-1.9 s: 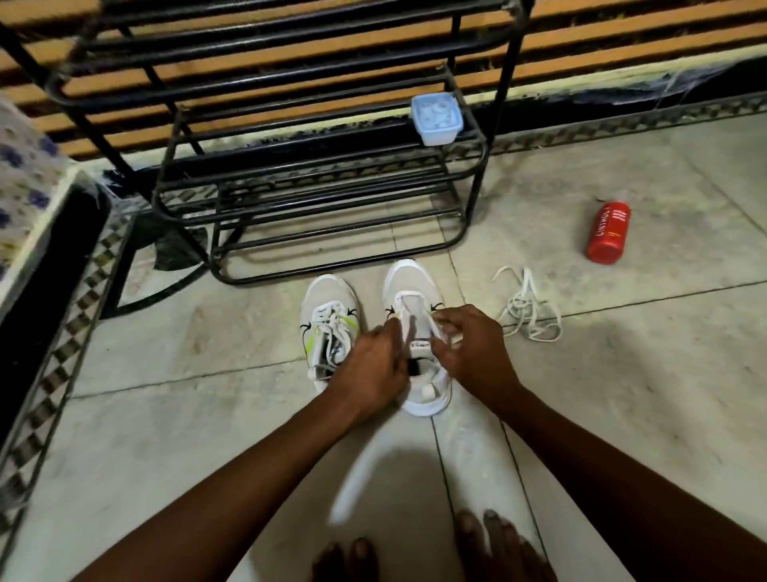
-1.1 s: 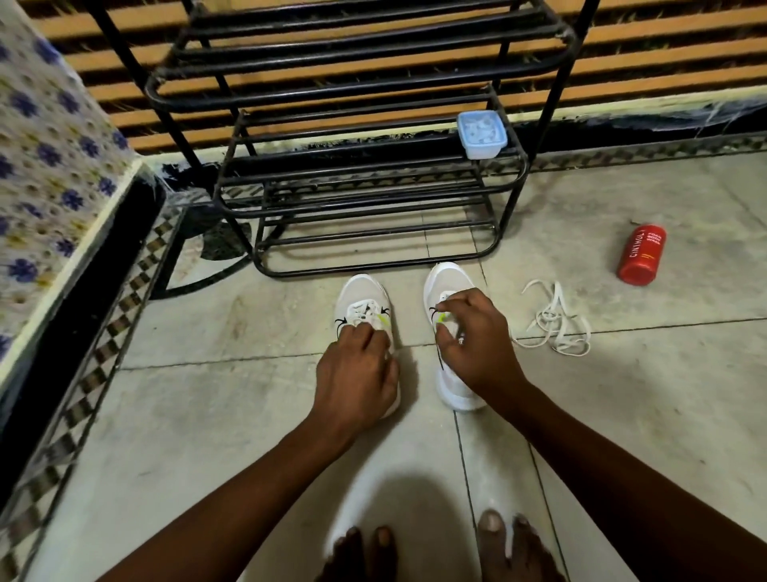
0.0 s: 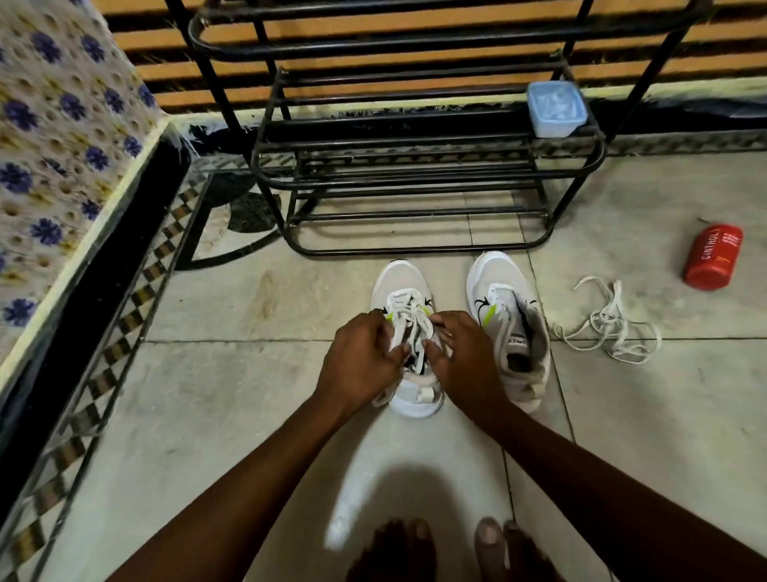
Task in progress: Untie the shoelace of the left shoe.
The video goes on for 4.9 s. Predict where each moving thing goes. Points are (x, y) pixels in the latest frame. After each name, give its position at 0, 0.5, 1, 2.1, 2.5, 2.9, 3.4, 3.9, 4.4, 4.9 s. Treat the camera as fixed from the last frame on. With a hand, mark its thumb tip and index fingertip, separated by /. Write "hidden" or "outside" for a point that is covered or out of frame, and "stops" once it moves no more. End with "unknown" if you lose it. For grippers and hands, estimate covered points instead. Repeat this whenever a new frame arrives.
white shoelace: (410, 326) (418, 316) (416, 329) (424, 326) (403, 324) (402, 314) (414, 325) (400, 303) (418, 324) (394, 313)
left hand: (408, 348)/(387, 344) (402, 322)/(397, 327) (400, 320)/(411, 307) (409, 324)/(415, 320) (391, 299)/(399, 298) (375, 261)/(380, 267) (423, 318)/(409, 313) (346, 249)/(346, 246) (413, 310)/(412, 307) (354, 284)/(354, 290)
right hand: (431, 344)/(431, 321) (439, 343)/(432, 322) (437, 343)/(432, 324) (441, 346)/(437, 322) (446, 352)/(438, 330) (444, 353)/(437, 334) (446, 350)/(438, 331) (446, 358)/(436, 333) (447, 356)/(437, 336) (437, 353)/(429, 329)

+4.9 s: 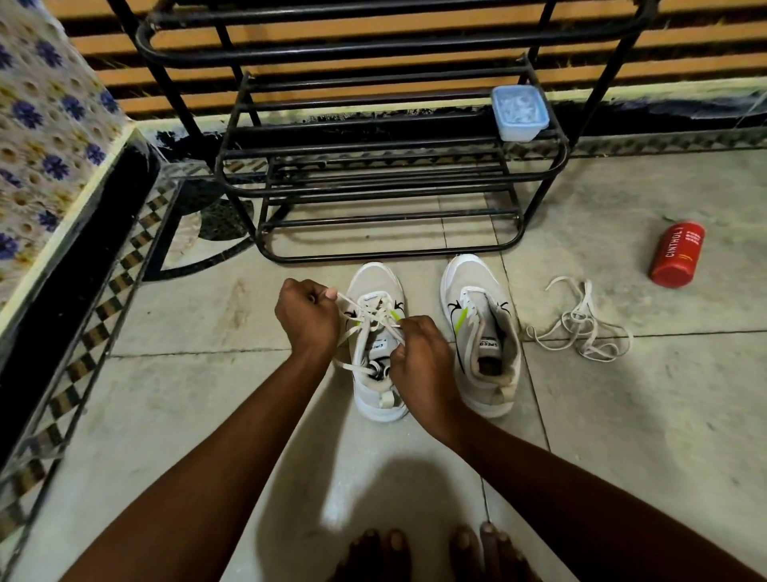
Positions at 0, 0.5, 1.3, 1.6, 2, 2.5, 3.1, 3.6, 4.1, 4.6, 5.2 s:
white shoelace: (367, 319) (388, 318) (398, 325) (391, 321) (378, 323) (369, 323) (376, 317) (376, 325) (381, 320) (392, 318) (377, 329)
left hand: (325, 291)/(324, 297) (376, 343)/(388, 326) (377, 342)/(387, 340) (377, 324)/(389, 327) (353, 316)/(363, 313) (377, 345)/(367, 305) (373, 347)/(370, 316) (378, 341)/(372, 315) (379, 351)/(374, 323) (388, 351)/(375, 324) (376, 359)/(374, 325)
right hand: (408, 359)/(400, 335) (411, 349)/(409, 313) (415, 347)/(410, 325) (413, 346)/(405, 330) (414, 346)/(405, 334) (394, 339)/(378, 309) (402, 313)/(396, 310) (387, 328)/(379, 325) (381, 310)/(394, 317) (414, 289)/(412, 302) (384, 317)/(389, 309)

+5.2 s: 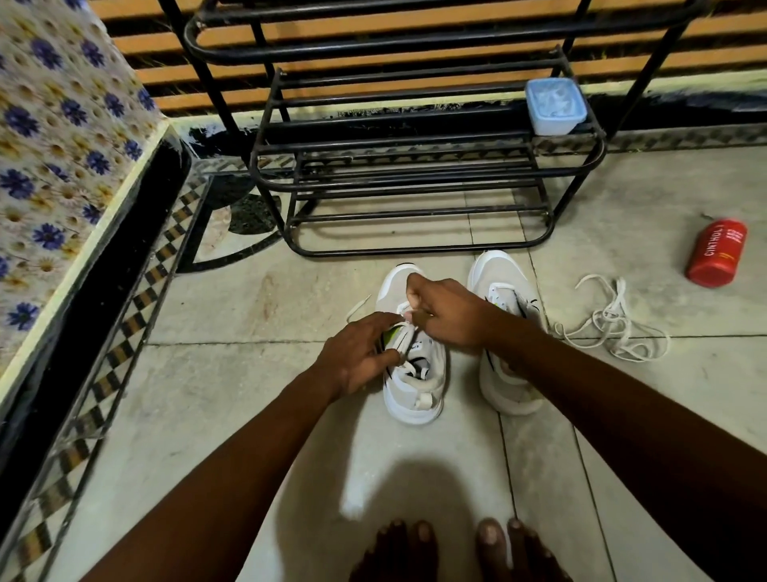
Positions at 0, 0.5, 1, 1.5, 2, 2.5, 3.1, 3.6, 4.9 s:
right hand: (413, 312)/(418, 304) (424, 315)/(417, 309) (455, 286)/(458, 288) (428, 315)/(420, 316) (410, 326)/(411, 319) (445, 296)/(429, 289) (428, 313)/(420, 310) (446, 304)/(424, 298) (450, 303)/(447, 300)

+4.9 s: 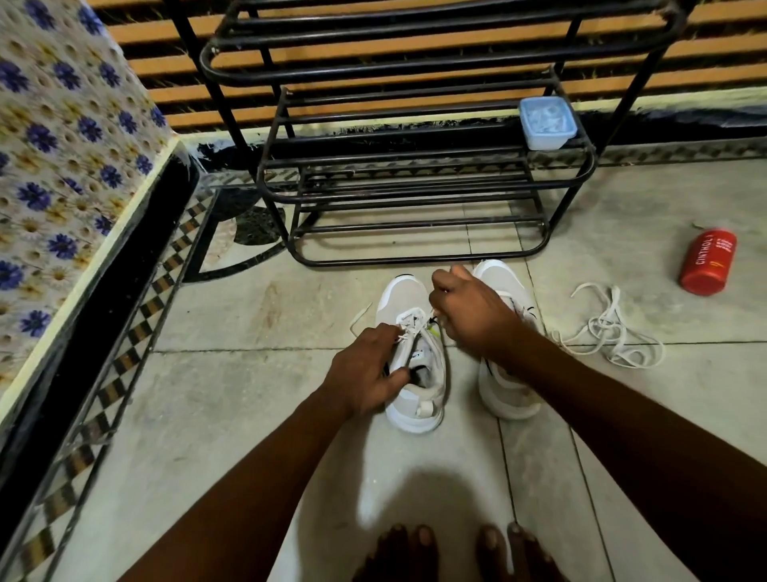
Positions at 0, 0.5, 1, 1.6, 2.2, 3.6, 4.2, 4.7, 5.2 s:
white shoelace: (416, 325) (419, 325) (421, 320) (411, 330) (419, 326) (424, 331) (418, 331) (402, 316) (414, 323)
left hand: (409, 368)/(402, 333) (411, 352)/(402, 337) (412, 352)/(405, 339) (411, 334)/(409, 330) (418, 327)/(412, 322) (406, 322)/(414, 322) (423, 343)/(413, 324) (363, 274)/(371, 285) (406, 311)/(400, 317)
right hand: (449, 310)/(445, 307) (466, 326)/(462, 324) (472, 313)/(467, 307) (436, 358)/(439, 348) (441, 357)/(434, 341) (440, 364)/(435, 345) stops

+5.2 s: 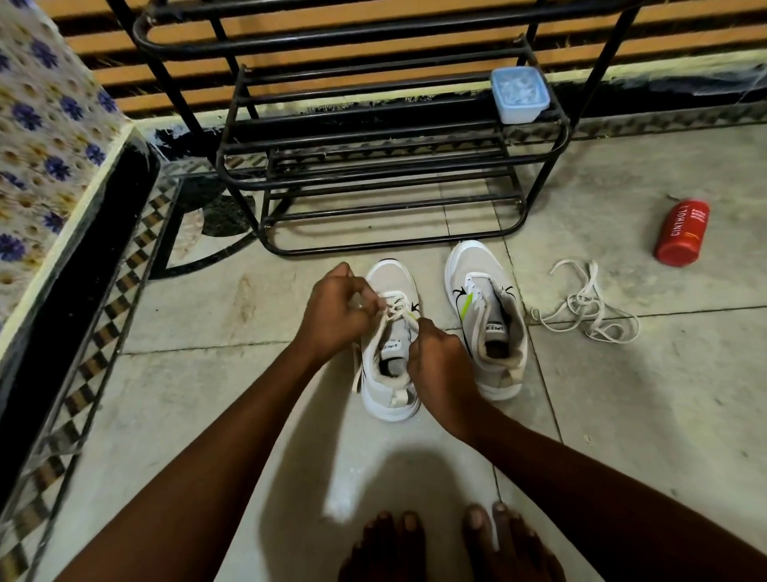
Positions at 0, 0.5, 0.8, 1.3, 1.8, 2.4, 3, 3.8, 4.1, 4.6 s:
white shoelace: (392, 310) (383, 312) (380, 309) (390, 304) (398, 295) (395, 304) (396, 303) (399, 302) (402, 297) (397, 310)
left hand: (382, 297)/(377, 304) (381, 338)/(371, 288) (383, 352)/(375, 297) (389, 349)/(376, 297) (388, 350)/(375, 295) (390, 350)/(375, 297) (389, 351)/(376, 297) (390, 350)/(375, 298) (390, 350)/(376, 299) (395, 330)/(394, 310)
right hand: (420, 345)/(419, 330) (399, 318)/(387, 307) (398, 307)/(388, 300) (404, 304)/(406, 302) (414, 260)/(414, 271) (413, 301)/(417, 298) (427, 259)/(425, 256) (419, 269)/(420, 270) (448, 236)/(473, 239) (416, 341)/(418, 322)

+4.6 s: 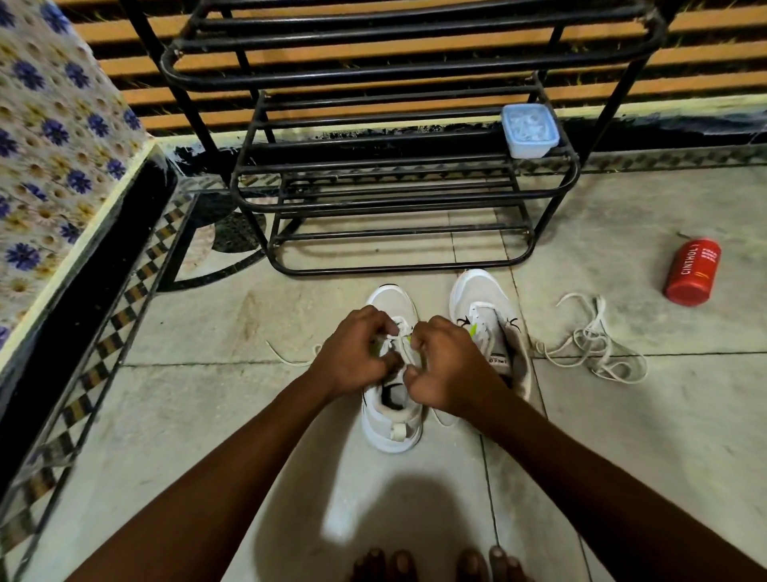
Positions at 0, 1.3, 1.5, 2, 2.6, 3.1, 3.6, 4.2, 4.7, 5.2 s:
white shoelace: (399, 337) (396, 333) (397, 329) (370, 320) (384, 320) (378, 327) (378, 326) (393, 329) (396, 329) (401, 328)
left hand: (396, 359)/(397, 337) (390, 311)/(379, 318) (400, 338)/(392, 336) (312, 266)/(315, 254) (358, 278)/(364, 280) (382, 325)/(369, 320) (387, 370)/(381, 307) (398, 390)/(383, 322) (398, 390)/(386, 323) (397, 393)/(387, 329)
right hand: (417, 371)/(421, 351) (424, 381)/(420, 360) (425, 376)/(421, 359) (423, 387)/(423, 364) (422, 383)/(423, 363) (424, 371)/(419, 362) (399, 347)/(384, 326) (414, 319)/(405, 313) (407, 319)/(409, 318) (414, 329)/(425, 338)

